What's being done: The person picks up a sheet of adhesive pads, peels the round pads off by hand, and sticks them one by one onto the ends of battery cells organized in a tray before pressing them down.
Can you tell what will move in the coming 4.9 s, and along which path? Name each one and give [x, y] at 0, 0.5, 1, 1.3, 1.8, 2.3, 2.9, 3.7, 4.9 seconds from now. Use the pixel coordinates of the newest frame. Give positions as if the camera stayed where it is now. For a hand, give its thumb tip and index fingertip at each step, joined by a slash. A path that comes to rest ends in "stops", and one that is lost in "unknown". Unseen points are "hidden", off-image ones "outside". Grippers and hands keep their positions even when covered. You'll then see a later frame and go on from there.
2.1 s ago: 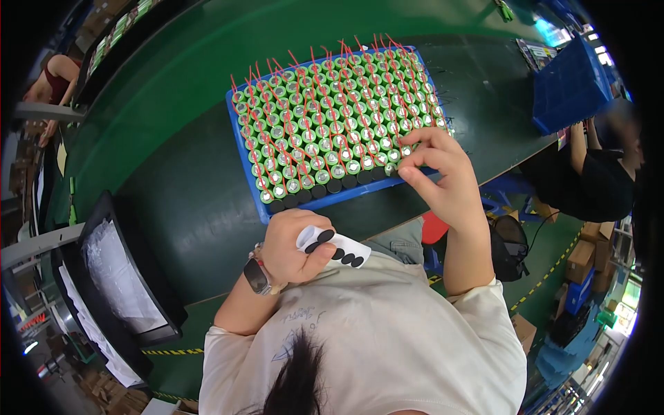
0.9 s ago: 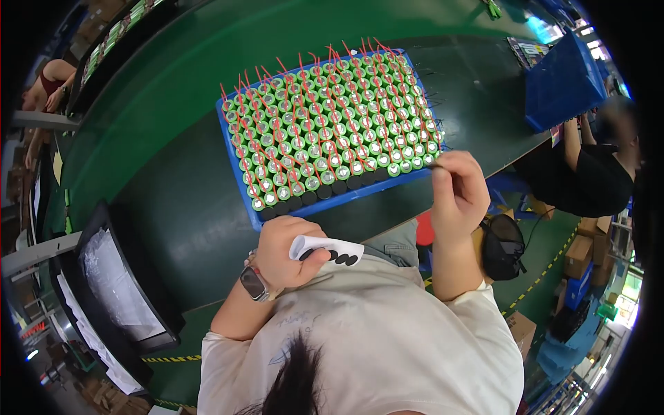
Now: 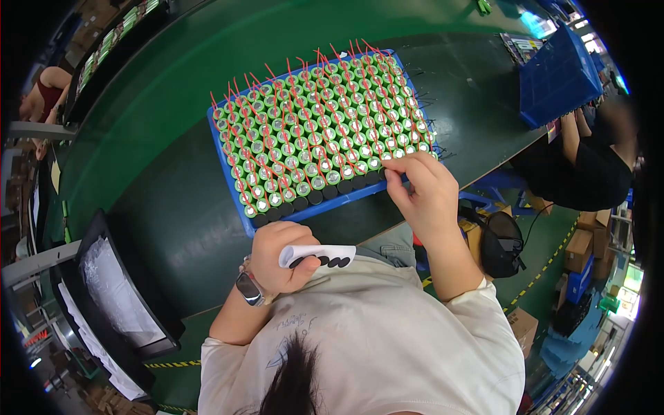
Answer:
folded white adhesive pad sheet: [319, 255] [319, 252] [320, 242] [343, 227] [356, 214] [323, 220] [342, 239] [346, 254] [270, 257]
left hand: [327, 261]/[313, 252] [321, 251]/[326, 234] [320, 237]/[289, 182] [354, 231]/[344, 186] [360, 214]/[369, 200] [338, 225]/[319, 166] [348, 256]/[324, 207] [348, 259]/[351, 239] [291, 251]/[281, 238]
right hand: [392, 172]/[390, 164] [382, 193]/[385, 172] [340, 260]/[332, 231] [366, 249]/[367, 225] [378, 233]/[375, 208] [347, 228]/[337, 196] [354, 250]/[349, 218] [361, 258]/[350, 236] [302, 245]/[290, 223]

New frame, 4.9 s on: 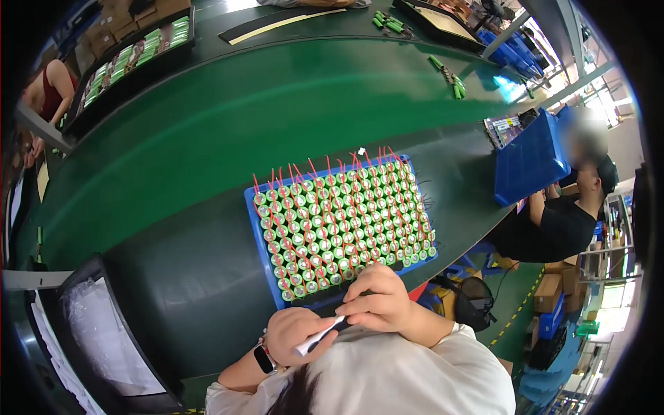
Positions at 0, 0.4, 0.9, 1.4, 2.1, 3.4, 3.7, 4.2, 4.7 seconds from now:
folded white adhesive pad sheet: [319, 336] [324, 325] [326, 311] [274, 290] [379, 339] [370, 322] [368, 318] stops
left hand: [331, 330]/[331, 322] [334, 320]/[331, 313] [324, 311]/[320, 305] [260, 288]/[259, 274] [378, 347]/[377, 335] [372, 325]/[374, 316] [368, 321]/[371, 313] [366, 318]/[367, 313] [368, 315]/[373, 311]
right hand: [347, 327]/[340, 311] [350, 312]/[348, 304] [356, 323]/[352, 324] [422, 320]/[440, 305] [431, 251]/[444, 222] [413, 260]/[413, 244] [428, 257]/[430, 251] [421, 259]/[422, 252] [420, 265]/[433, 247]

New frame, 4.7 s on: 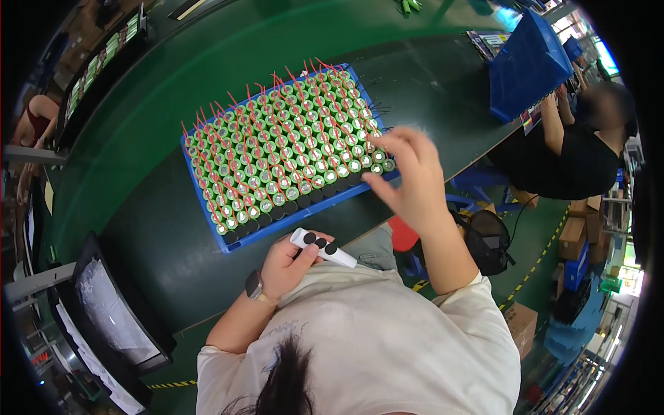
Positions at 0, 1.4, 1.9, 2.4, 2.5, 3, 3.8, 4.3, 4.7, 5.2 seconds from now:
folded white adhesive pad sheet: [324, 248] [318, 251] [325, 250] [74, 306] [42, 323] hidden hidden hidden hidden hidden
long white adhesive pad sheet: hidden hidden hidden hidden hidden hidden [104, 288] [102, 291] [120, 265] [157, 256]
round black adhesive pad: hidden hidden hidden hidden hidden [399, 164] [421, 160] [428, 151] [401, 127] [386, 130]
left hand: [320, 249]/[328, 244] [340, 265]/[329, 215] [330, 267]/[323, 226] [78, 314]/[75, 304] [49, 327]/[44, 321] [91, 307]/[92, 306] [111, 297]/[104, 294] [98, 302]/[100, 303] [144, 270]/[143, 271] [205, 242]/[207, 243]
right hand: [368, 181]/[373, 154] [322, 247]/[318, 241] [334, 241]/[341, 231] [368, 214]/[369, 202] [377, 207]/[373, 192] [403, 190]/[403, 162] [422, 186]/[425, 160] [419, 181]/[431, 152] [394, 167]/[407, 129] [387, 168]/[392, 132]

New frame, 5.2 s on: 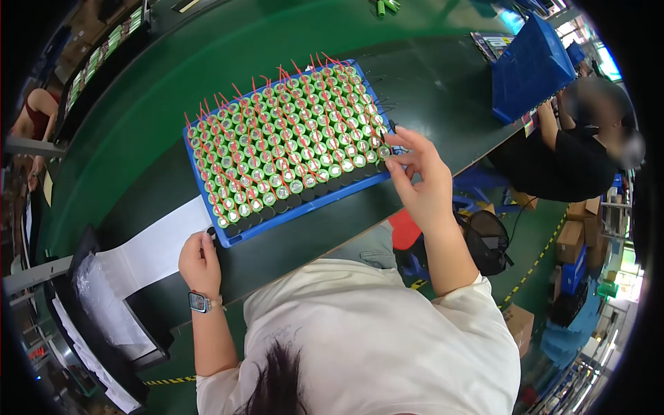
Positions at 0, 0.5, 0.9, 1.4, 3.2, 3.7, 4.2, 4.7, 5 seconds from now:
long white adhesive pad sheet: [156, 249] [157, 244] [157, 243] [155, 245] [156, 246] [155, 244] [155, 243] [155, 242] [119, 275]
round black adhesive pad: [392, 126] [383, 128] [377, 134] [414, 145] [397, 101] hidden hidden hidden hidden
right hand: [392, 164]/[398, 128] [388, 162]/[387, 137] [388, 162]/[381, 143] [397, 171]/[405, 140] [393, 153]/[399, 104] [395, 178]/[397, 146] [396, 140]/[397, 137] [393, 141]/[394, 133] [384, 156]/[369, 138]

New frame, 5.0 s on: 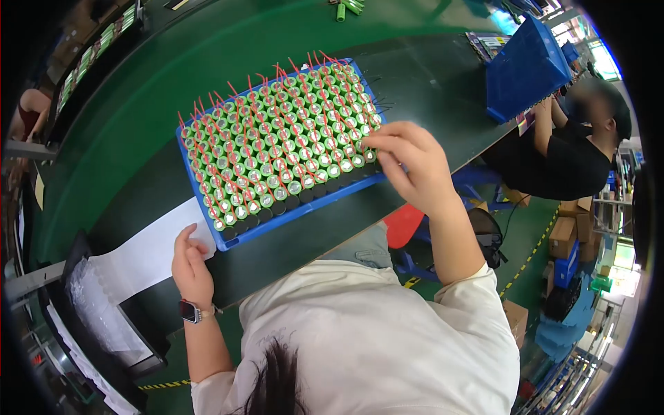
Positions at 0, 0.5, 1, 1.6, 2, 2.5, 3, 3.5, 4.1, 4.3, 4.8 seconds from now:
left hand: [192, 243]/[193, 231] [199, 215]/[201, 202] [203, 203]/[208, 198] [220, 215]/[222, 212] [227, 220]/[233, 210] [222, 225]/[218, 221] [198, 214]/[209, 205] [210, 218]/[209, 215] [219, 221]/[214, 214] [215, 225]/[213, 218] [214, 227]/[212, 221]
right hand: [384, 156]/[370, 138] [367, 161]/[343, 145] [367, 165]/[364, 159] [363, 163]/[354, 155] [343, 154]/[340, 151] [354, 190]/[352, 185] [314, 175]/[309, 168] [330, 195]/[326, 193] [291, 175]/[277, 173] [291, 181]/[281, 175] [299, 180]/[300, 176]

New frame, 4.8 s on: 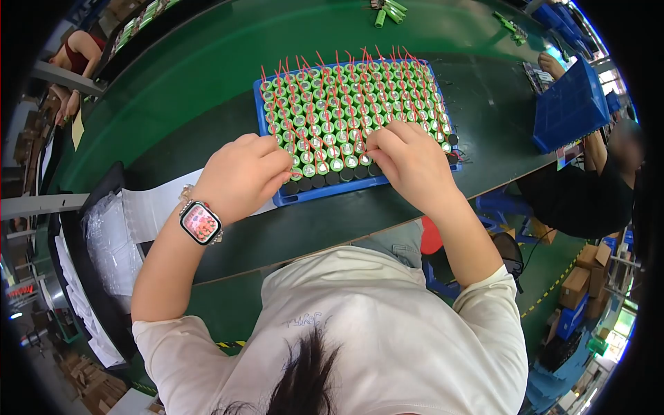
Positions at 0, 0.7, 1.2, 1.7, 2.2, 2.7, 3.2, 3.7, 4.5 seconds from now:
left hand: [280, 177]/[281, 171] [281, 179]/[278, 173] [285, 204]/[290, 194] [298, 152]/[296, 149] [303, 159]/[310, 154] [312, 158]/[319, 154] [303, 191]/[319, 179] [316, 175]/[314, 165] [356, 176]/[366, 134]
right hand: [374, 152]/[377, 148] [381, 178]/[375, 174] [335, 158]/[319, 148] [339, 171]/[340, 165] [341, 180]/[339, 165] [350, 193]/[341, 184] [410, 180]/[401, 158] [397, 182]/[395, 154] [419, 203]/[412, 196]

